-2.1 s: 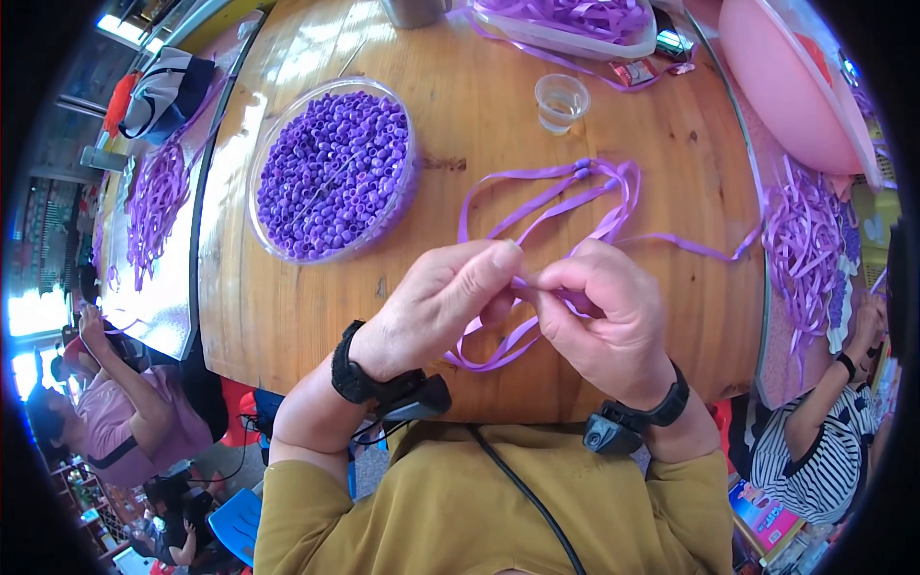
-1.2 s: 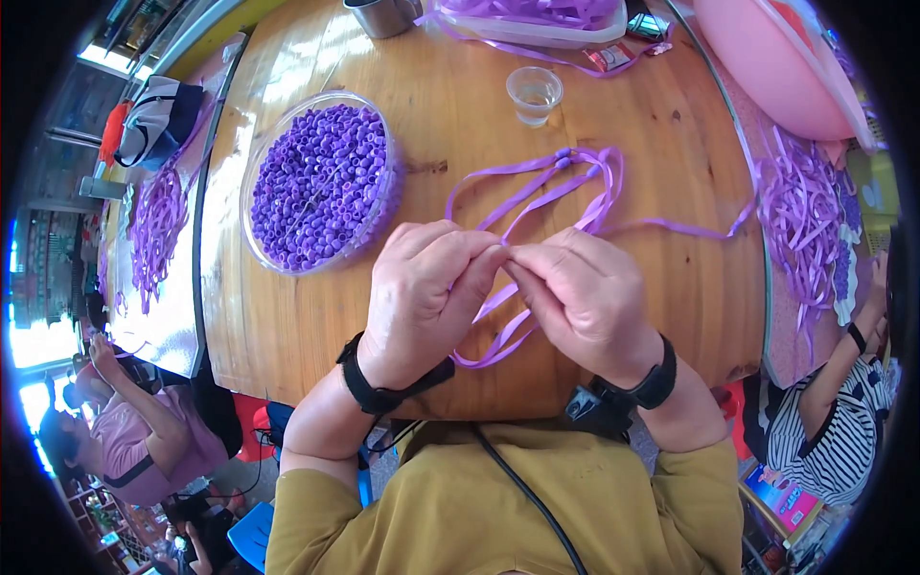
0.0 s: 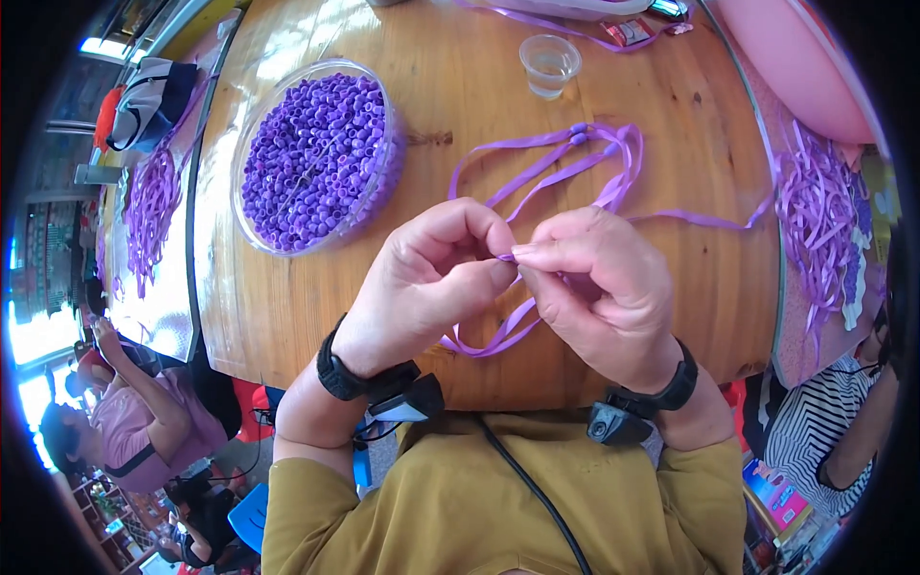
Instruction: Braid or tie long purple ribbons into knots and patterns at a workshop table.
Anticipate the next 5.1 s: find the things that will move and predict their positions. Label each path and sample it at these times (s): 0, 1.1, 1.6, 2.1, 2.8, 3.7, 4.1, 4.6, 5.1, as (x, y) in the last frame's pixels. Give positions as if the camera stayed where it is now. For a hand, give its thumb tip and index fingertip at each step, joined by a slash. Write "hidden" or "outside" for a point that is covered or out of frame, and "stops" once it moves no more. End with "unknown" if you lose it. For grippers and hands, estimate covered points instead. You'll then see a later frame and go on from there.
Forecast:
purple ribbon with beads: (509, 259) (539, 270) (529, 261) (524, 271) (579, 303) (533, 318) (524, 319) (520, 304) (473, 279)
left hand: (504, 271)/(508, 250) (513, 276)/(511, 245) (501, 274)/(505, 262) (478, 275)/(486, 263) (492, 296)/(509, 273) (345, 360)/(366, 358) (291, 356)/(317, 353) (361, 338)/(375, 334) (434, 276)/(437, 279)
right hand: (535, 264)/(528, 252) (555, 263)/(557, 253) (542, 267)/(547, 254) (540, 280)/(545, 279) (540, 297)/(545, 296) (882, 218)/(875, 212) (867, 202)/(856, 183) (796, 173)/(808, 147) (473, 286)/(458, 250)

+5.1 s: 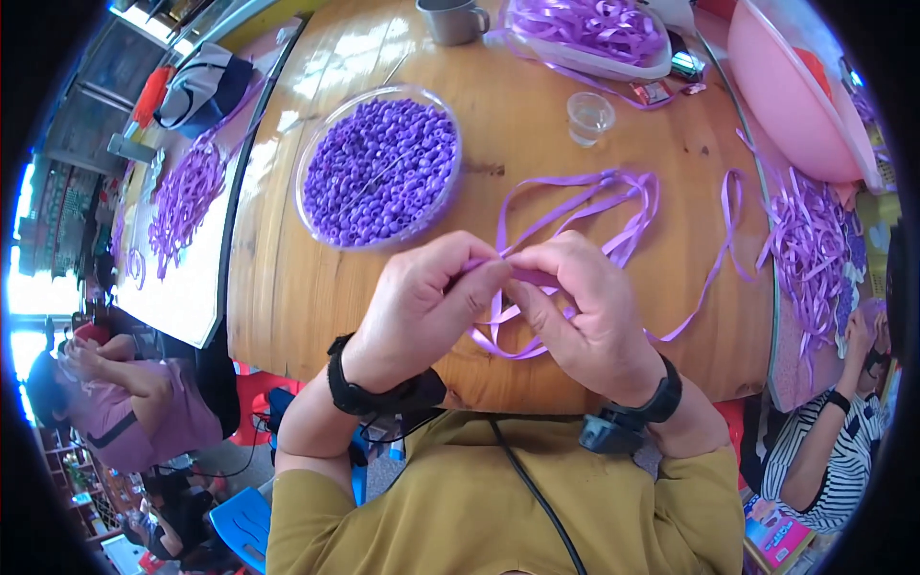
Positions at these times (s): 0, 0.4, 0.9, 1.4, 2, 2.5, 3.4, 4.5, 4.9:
purple ribbon with beads: (529, 275) (623, 167) (632, 174) (562, 230) (592, 271) (592, 250) (553, 252) (586, 253) (583, 262)
left hand: (499, 269)/(498, 273) (591, 111)/(588, 105) (585, 134)/(581, 121) (534, 230)/(534, 219) (544, 247)/(528, 262) (538, 243)/(527, 268) (537, 244)/(541, 251) (546, 249)/(553, 242) (546, 248)/(552, 242)
right hand: (530, 279)/(519, 250) (638, 197)/(640, 188) (640, 203)/(637, 189) (577, 242)/(577, 222) (558, 255)/(559, 242) (561, 245)/(563, 228) (560, 264)/(562, 243) (575, 251)/(577, 238) (569, 251)/(571, 236)

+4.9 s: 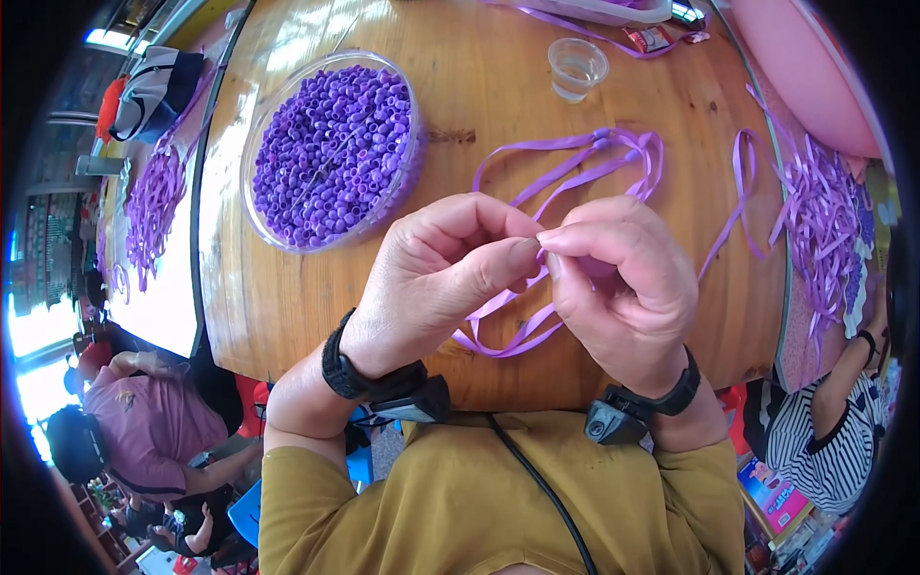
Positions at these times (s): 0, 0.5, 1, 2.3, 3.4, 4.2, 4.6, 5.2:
purple ribbon with beads: (575, 264) (531, 257) (540, 266) (571, 366) (414, 275) (456, 312) (533, 312) (541, 279)
left hand: (527, 249)/(535, 237) (498, 254)/(508, 250) (472, 253)/(491, 235) (547, 393)/(555, 352) (168, 329)/(179, 314) (176, 298)/(177, 273) (446, 315)/(458, 229) (506, 281)/(516, 254)
right hand: (557, 248)/(558, 235) (539, 277)/(548, 254) (563, 270)/(565, 270) (621, 373)/(594, 359) (852, 232)/(839, 235) (829, 198)/(804, 190) (643, 289)/(582, 280) (570, 263)/(560, 312)

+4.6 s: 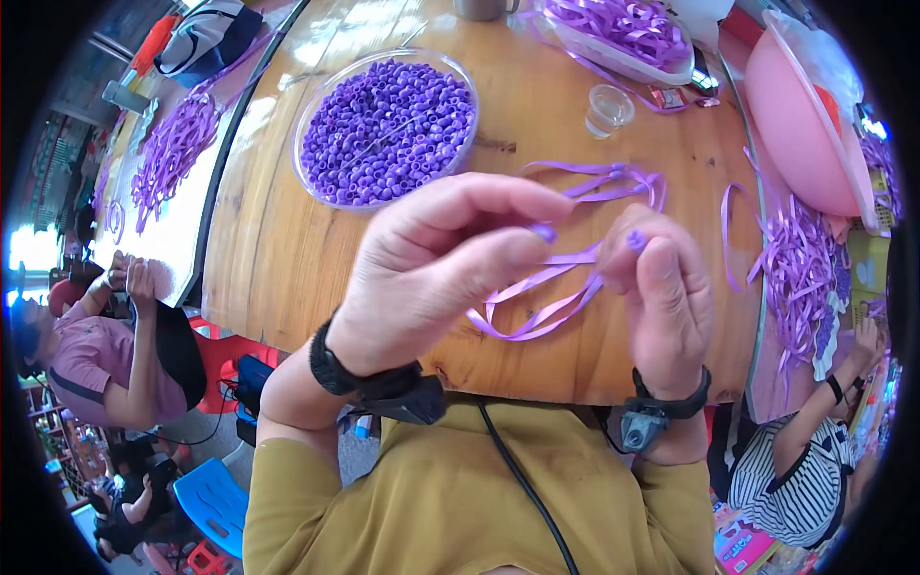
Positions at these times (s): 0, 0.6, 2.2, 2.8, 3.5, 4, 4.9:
purple ribbon with beads: (582, 256) (574, 256) (563, 265) (564, 280) (559, 262) (600, 249) (654, 244)
left hand: (530, 237)/(536, 188) (547, 248)/(554, 234) (560, 277)/(559, 255) (554, 288)/(562, 267) (549, 272)/(547, 260) (378, 299)/(403, 248) (611, 202)/(623, 182)
right hand: (659, 247)/(611, 247) (601, 239)/(582, 284) (574, 252)/(561, 274) (584, 253)/(551, 292) (588, 236)/(565, 296) (791, 228)/(759, 269) (641, 228)/(637, 224)

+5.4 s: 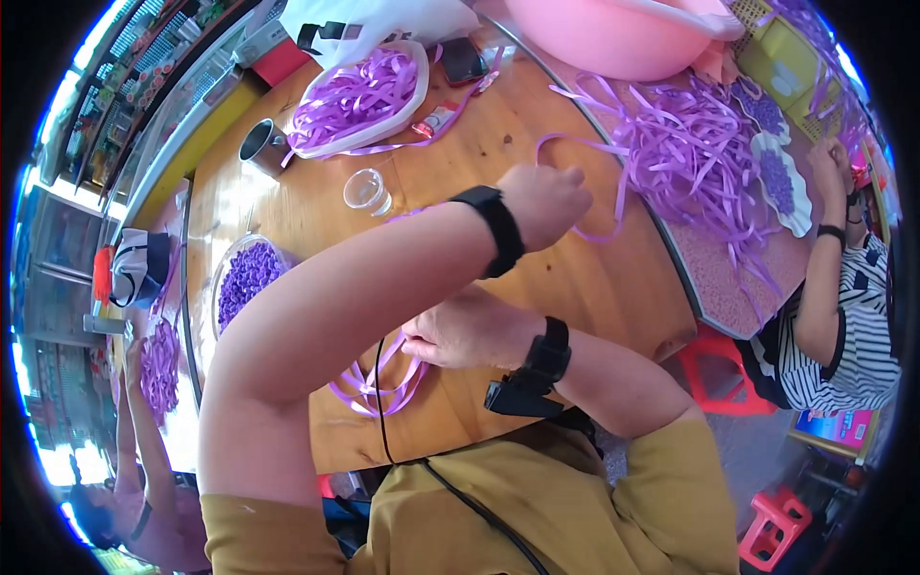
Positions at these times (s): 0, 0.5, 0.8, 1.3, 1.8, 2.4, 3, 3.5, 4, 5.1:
purple ribbon with beads: (611, 230) (424, 257) (404, 328) (353, 374) (351, 353) (389, 380) (375, 278) (399, 250) (356, 305) (339, 333)
left hand: (557, 209)/(564, 207) (434, 218)/(443, 235) (384, 406)/(390, 395) (265, 423)/(267, 421) (292, 405)/(306, 399) (291, 361)/(314, 352) (341, 215)/(344, 204) (338, 196)/(338, 185) (334, 312)/(340, 301) (323, 334)/(322, 324)
right hand: (414, 344)/(427, 336) (430, 384)/(419, 362) (498, 164)/(447, 178) (690, 128)/(666, 124) (383, 372)/(388, 380) (480, 340)/(479, 337) (390, 269)/(383, 271) (406, 240)/(407, 245) (373, 298)/(368, 265) (361, 335)/(360, 327)

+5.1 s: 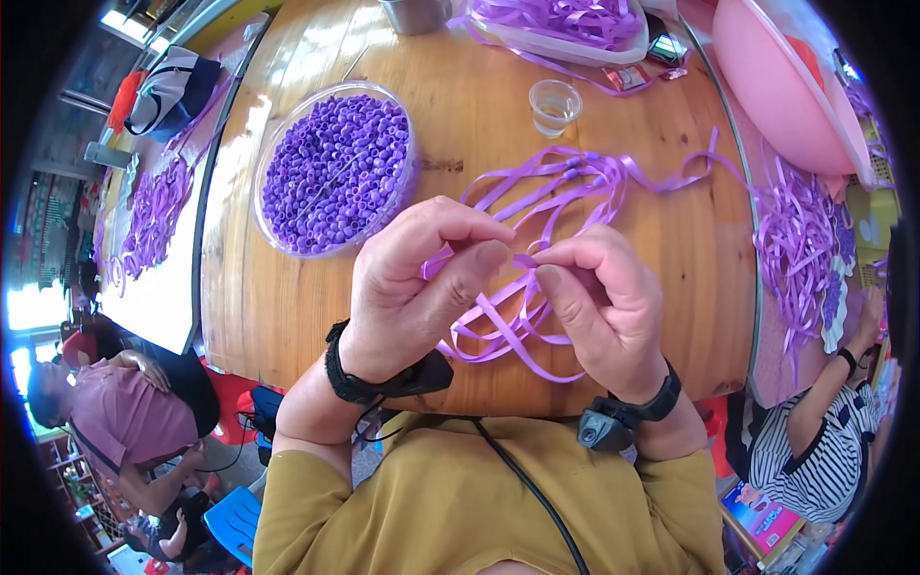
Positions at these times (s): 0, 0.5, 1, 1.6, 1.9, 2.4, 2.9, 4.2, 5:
purple ribbon with beads: (526, 262) (523, 263) (541, 279) (526, 278) (519, 287) (523, 291) (534, 295) (527, 278) (526, 288)
left hand: (493, 251)/(495, 237) (502, 270)/(494, 274) (510, 262)/(506, 262) (514, 266)/(519, 265) (504, 255)/(517, 259) (519, 306)/(512, 283) (512, 295)/(525, 278) (509, 262)/(509, 260) (510, 276)/(513, 271)
right hand: (545, 273)/(546, 262) (544, 261)/(544, 250) (531, 277)/(539, 255) (537, 283)/(532, 261) (534, 284)/(525, 270) (537, 297)/(547, 296) (545, 300)/(554, 286) (541, 289)/(540, 262) (539, 290)/(523, 283)

